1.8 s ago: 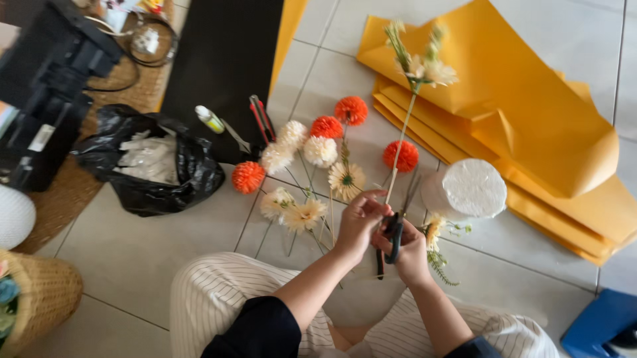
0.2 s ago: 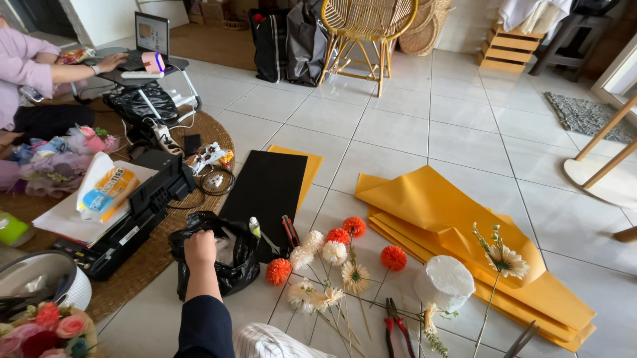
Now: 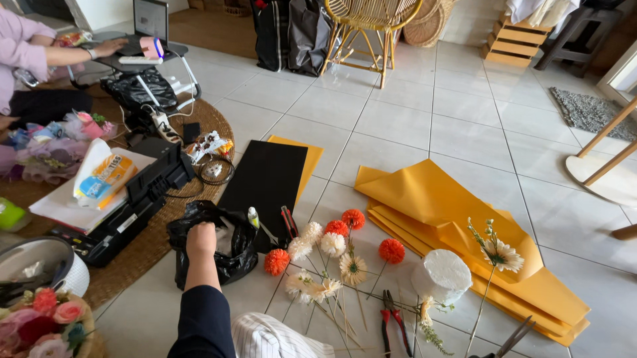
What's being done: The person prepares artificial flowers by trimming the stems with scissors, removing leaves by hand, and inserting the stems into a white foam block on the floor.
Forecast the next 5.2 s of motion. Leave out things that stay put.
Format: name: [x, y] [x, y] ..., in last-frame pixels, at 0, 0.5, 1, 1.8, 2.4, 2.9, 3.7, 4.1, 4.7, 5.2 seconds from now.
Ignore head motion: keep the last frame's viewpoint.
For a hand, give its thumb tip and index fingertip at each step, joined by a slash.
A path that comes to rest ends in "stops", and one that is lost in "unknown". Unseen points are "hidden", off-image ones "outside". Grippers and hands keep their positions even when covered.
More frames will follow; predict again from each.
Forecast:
black-handled scissors: hidden hidden outside outside [413, 335] [409, 329] [399, 316] [404, 310] [402, 317] [399, 321]
long-stemmed cream daisy with green sprigs: hidden hidden [490, 247] [370, 279] [382, 343] [379, 336] [393, 355] outside outside outside
thin wooden skewer: hidden hidden hidden hidden [421, 255] [403, 241] [397, 269] [410, 269] [403, 269] [398, 275]
left hand: [210, 233]/[210, 238] [212, 221]/[208, 224] [286, 198]/[287, 196] [402, 307]/[408, 302] [399, 296]/[403, 286] [387, 285]/[389, 273] [393, 317]/[393, 303] [396, 319]/[399, 306] [397, 312]/[399, 305] [392, 318]/[394, 311]

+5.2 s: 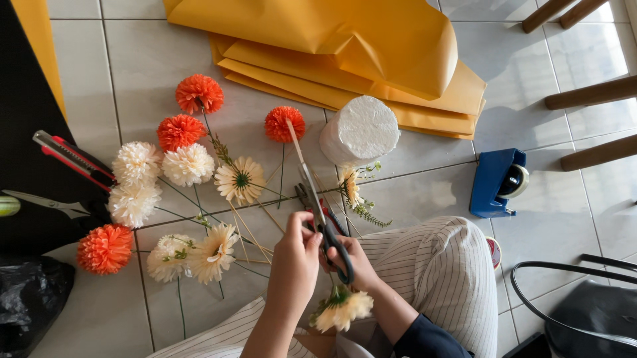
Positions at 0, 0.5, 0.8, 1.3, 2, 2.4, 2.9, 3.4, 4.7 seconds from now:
black-handled scissors: [323, 224] [325, 224] [318, 225] [318, 232] [330, 259] [342, 291] [367, 291] [368, 293] [340, 293]
long-stemmed cream daisy with green sprigs: [340, 300] [345, 312] [343, 310] [347, 320] outside outside outside outside [339, 345]
thin wooden skewer: [302, 164] [307, 172] [297, 173] [295, 174] [313, 194] [322, 218] [281, 216] [285, 194] [192, 253]
left hand: [318, 236]/[316, 221] [322, 246]/[318, 232] [314, 248]/[312, 235] [318, 259]/[314, 242] [322, 300]/[317, 274] [311, 324]/[316, 296] [293, 325]/[301, 304] [315, 325]/[318, 308] [226, 262]/[216, 264]
right hand: [331, 251]/[326, 257] [329, 246]/[328, 253] [322, 249]/[316, 255] [318, 250]/[318, 257] [332, 276]/[331, 282] [359, 309]/[329, 304] [368, 323]/[335, 302] [320, 318]/[330, 307] [324, 293]/[325, 282]

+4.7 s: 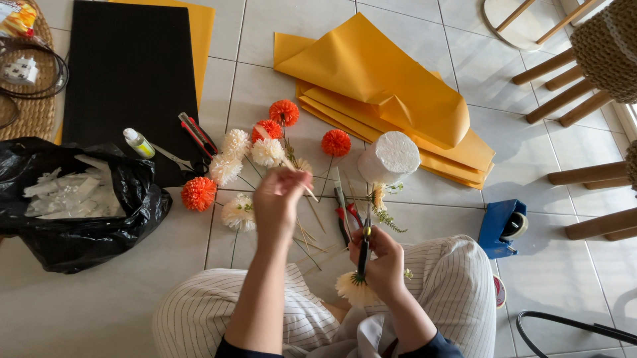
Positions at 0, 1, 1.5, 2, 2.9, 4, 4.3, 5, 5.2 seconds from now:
black-handled scissors: [365, 239] [296, 245] stops
long-stemmed cream daisy with green sprigs: [357, 284] [324, 281] stops
thin wooden skewer: [289, 165] [342, 177] [371, 184] [357, 208] [296, 204] [310, 206] [285, 202] [269, 197] [269, 196]
left hand: [306, 176]/[299, 177] [310, 175]/[307, 168] [338, 199]/[338, 186] [120, 159]/[127, 146] [62, 174]/[59, 168] [113, 160]/[116, 158] [111, 153]/[104, 143] [255, 179]/[253, 173] [253, 178]/[252, 174]
right hand: [351, 247]/[353, 237] [343, 215]/[339, 205] [361, 190]/[359, 186] [359, 212]/[344, 214] [295, 213]/[287, 218] [309, 223]/[306, 225] [286, 211]/[278, 211] [271, 205]/[267, 202] [275, 204]/[268, 202]

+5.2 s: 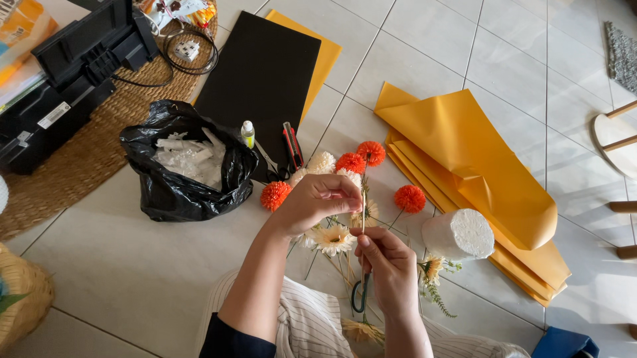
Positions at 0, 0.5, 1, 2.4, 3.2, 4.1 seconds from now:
thin wooden skewer: [363, 229] [362, 231] [362, 228] [403, 227] [392, 229] [366, 217]
right hand: [362, 238]/[355, 232] [361, 238]/[355, 234] [364, 235]/[353, 230] [390, 227]/[391, 225] [390, 227]/[392, 232] [364, 235]/[357, 223]

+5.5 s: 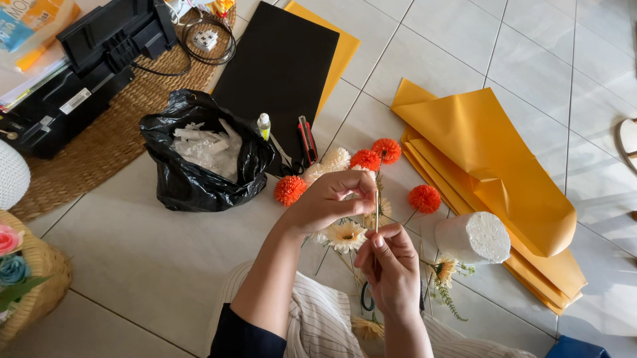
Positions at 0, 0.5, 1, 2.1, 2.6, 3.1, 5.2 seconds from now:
thin wooden skewer: [377, 221] [388, 224] [373, 217] [380, 230] [433, 265] [441, 269] [441, 251]
left hand: [371, 206]/[371, 206] [336, 168]/[336, 175] [373, 203]/[370, 204] [222, 134]/[224, 137] [211, 131]/[218, 143] [205, 136]/[195, 130] [226, 148]/[239, 143]
right hand: [378, 235]/[373, 243] [386, 239]/[375, 246] [372, 231]/[365, 231] [379, 249]/[371, 252] [431, 273]/[429, 278] [441, 280]/[436, 268] [395, 346]/[384, 330]

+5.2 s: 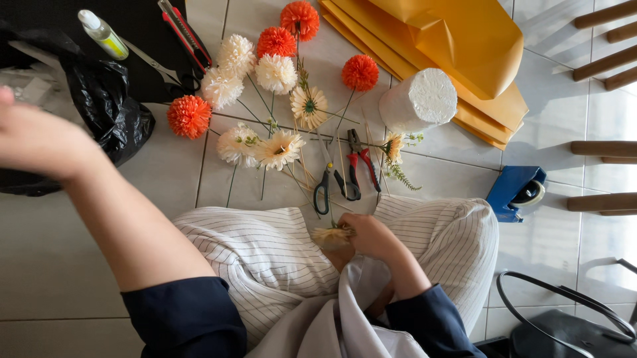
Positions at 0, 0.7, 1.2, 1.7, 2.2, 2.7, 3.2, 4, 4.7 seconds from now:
long-stemmed cream daisy with green sprigs: [333, 234] [431, 75] [299, 23] [298, 34] [309, 50] [379, 39] [368, 33] [373, 47] [382, 51]
left hand: outside/[19, 81] [381, 147]/[400, 153] [324, 94]/[345, 89] [322, 95]/[341, 102] [343, 104]/[357, 110] [378, 148]/[377, 143] [372, 145]/[375, 147] outside outside
right hand: [353, 239]/[341, 228] [478, 177]/[444, 159] [358, 156]/[354, 150] [361, 156]/[367, 146] [356, 170]/[349, 163] [366, 169]/[363, 167] [368, 169]/[362, 168] [369, 156]/[362, 158] [373, 156]/[367, 155]

